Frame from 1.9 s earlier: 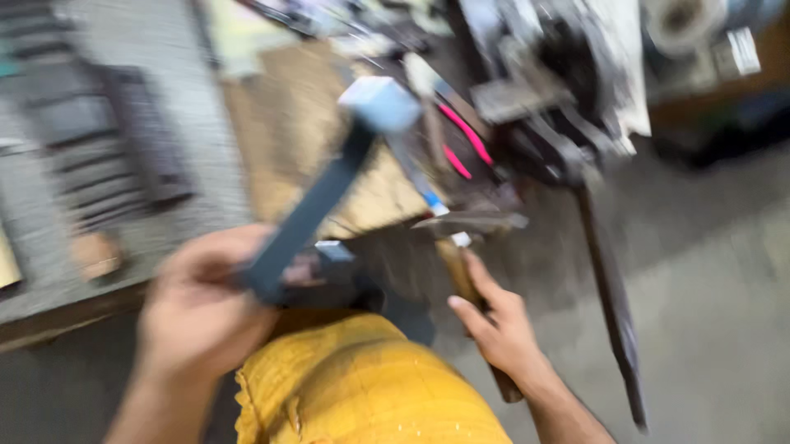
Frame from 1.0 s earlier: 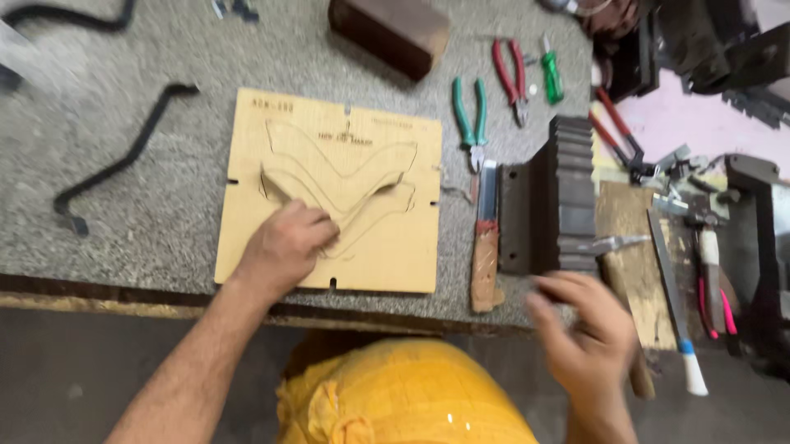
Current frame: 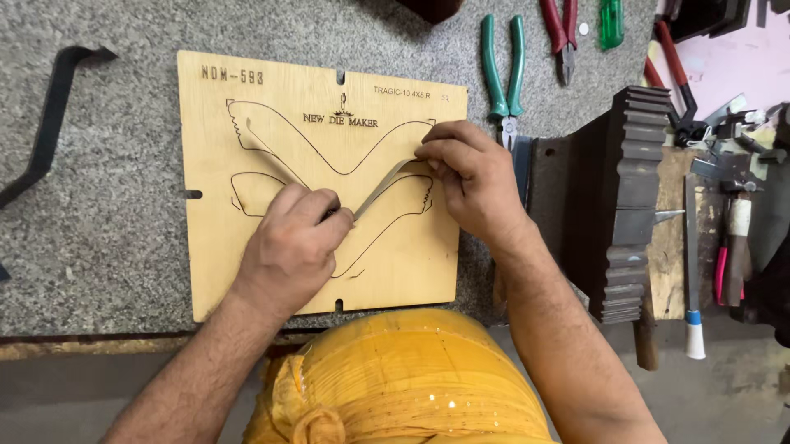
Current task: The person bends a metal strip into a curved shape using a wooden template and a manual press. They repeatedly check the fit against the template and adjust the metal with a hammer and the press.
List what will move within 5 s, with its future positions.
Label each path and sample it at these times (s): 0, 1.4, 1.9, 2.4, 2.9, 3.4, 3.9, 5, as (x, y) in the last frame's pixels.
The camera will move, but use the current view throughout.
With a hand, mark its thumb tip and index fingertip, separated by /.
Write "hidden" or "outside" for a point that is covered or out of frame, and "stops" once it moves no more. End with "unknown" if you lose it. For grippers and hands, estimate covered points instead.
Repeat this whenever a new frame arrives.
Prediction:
left hand: (333, 225)/(350, 214) (312, 206)/(322, 182) (304, 209)/(327, 198) (298, 197)/(319, 194) (307, 199)/(310, 205) (309, 202)/(311, 202) (309, 201)/(307, 203) (319, 225)/(306, 190)
right hand: (437, 158)/(423, 148) (431, 167)/(413, 161) (436, 169)/(415, 162) (438, 170)/(414, 164) (439, 168)/(414, 162) (442, 168)/(416, 162) (403, 185)/(397, 168) (382, 229)/(352, 217)

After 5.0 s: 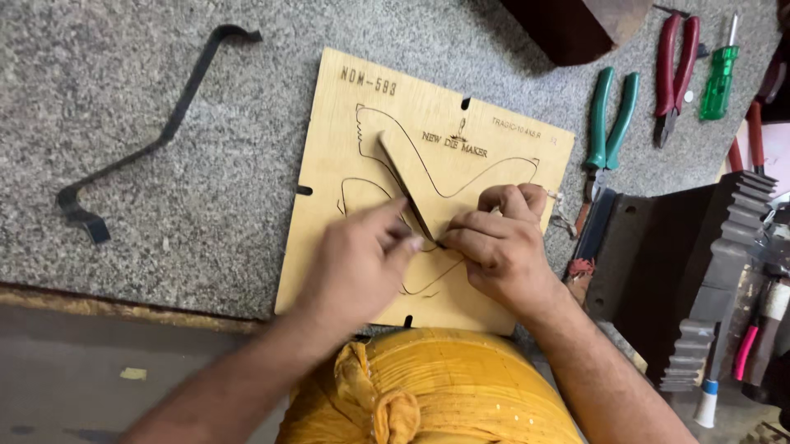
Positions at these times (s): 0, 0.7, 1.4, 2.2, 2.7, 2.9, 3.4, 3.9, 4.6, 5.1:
V-shaped bent metal strip: (430, 239) (436, 238) (428, 230) (647, 308) (783, 325) (768, 314) (760, 296) (760, 292) (757, 297) (770, 299)
left hand: (413, 236)/(403, 196) (421, 243)/(409, 204) (429, 239)/(408, 193) (712, 320)/(736, 295) outside outside (769, 296)/(767, 294) (765, 296)/(773, 297) (750, 293)/(763, 298) (762, 296)/(775, 302)
right hand: (467, 250)/(446, 234) (466, 244)/(447, 234) (469, 250)/(447, 237) outside outside outside outside outside outside outside

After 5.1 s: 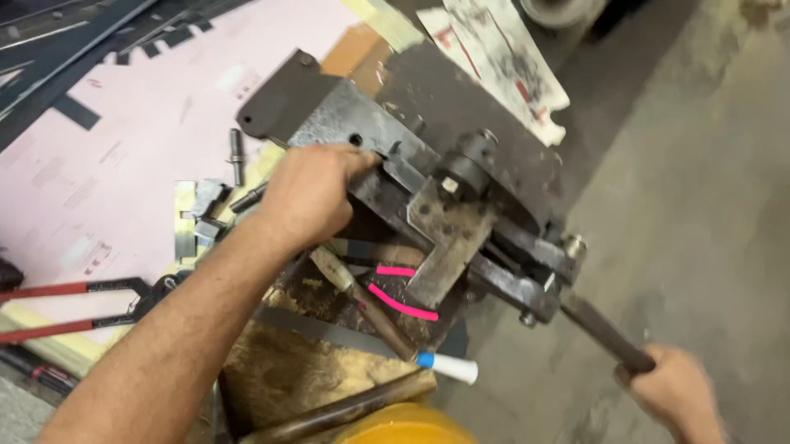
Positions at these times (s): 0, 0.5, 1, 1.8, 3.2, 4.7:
V-shaped bent metal strip: (380, 160) (382, 161) (308, 360) outside outside outside
manual press lever: (639, 361) (650, 358) (610, 359) hidden hidden hidden
left hand: (334, 207)/(372, 174) (328, 205)/(375, 172) (285, 306)/(330, 234) outside outside outside
right hand: (637, 382)/(650, 372) (640, 377)/(655, 375) (596, 380)/(619, 358) outside outside outside

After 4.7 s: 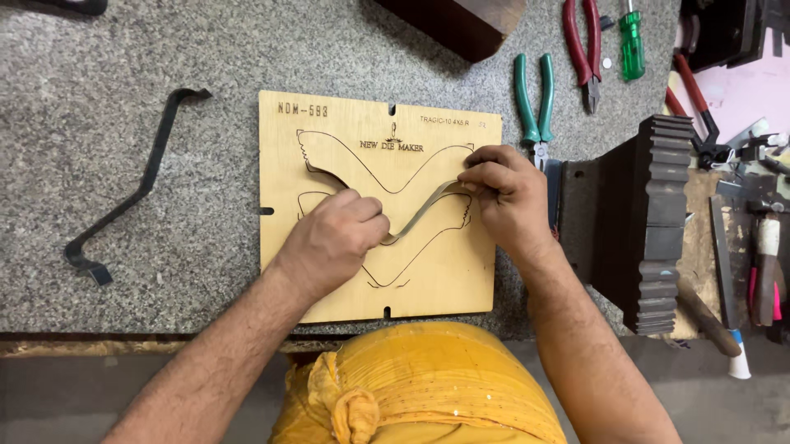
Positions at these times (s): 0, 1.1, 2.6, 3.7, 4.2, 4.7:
V-shaped bent metal strip: (395, 238) (389, 241) (386, 233) (374, 214) (377, 217) (390, 227)
left hand: (371, 229)/(374, 235) (352, 224)/(361, 199) (293, 199)/(284, 157) (308, 171)/(305, 131) (309, 171)/(311, 136) (359, 217)/(342, 200)
right hand: (469, 182)/(464, 174) (424, 240)/(401, 233) (413, 236)/(397, 231) (425, 232)/(402, 227) (425, 232)/(404, 230) (430, 241)/(409, 229)

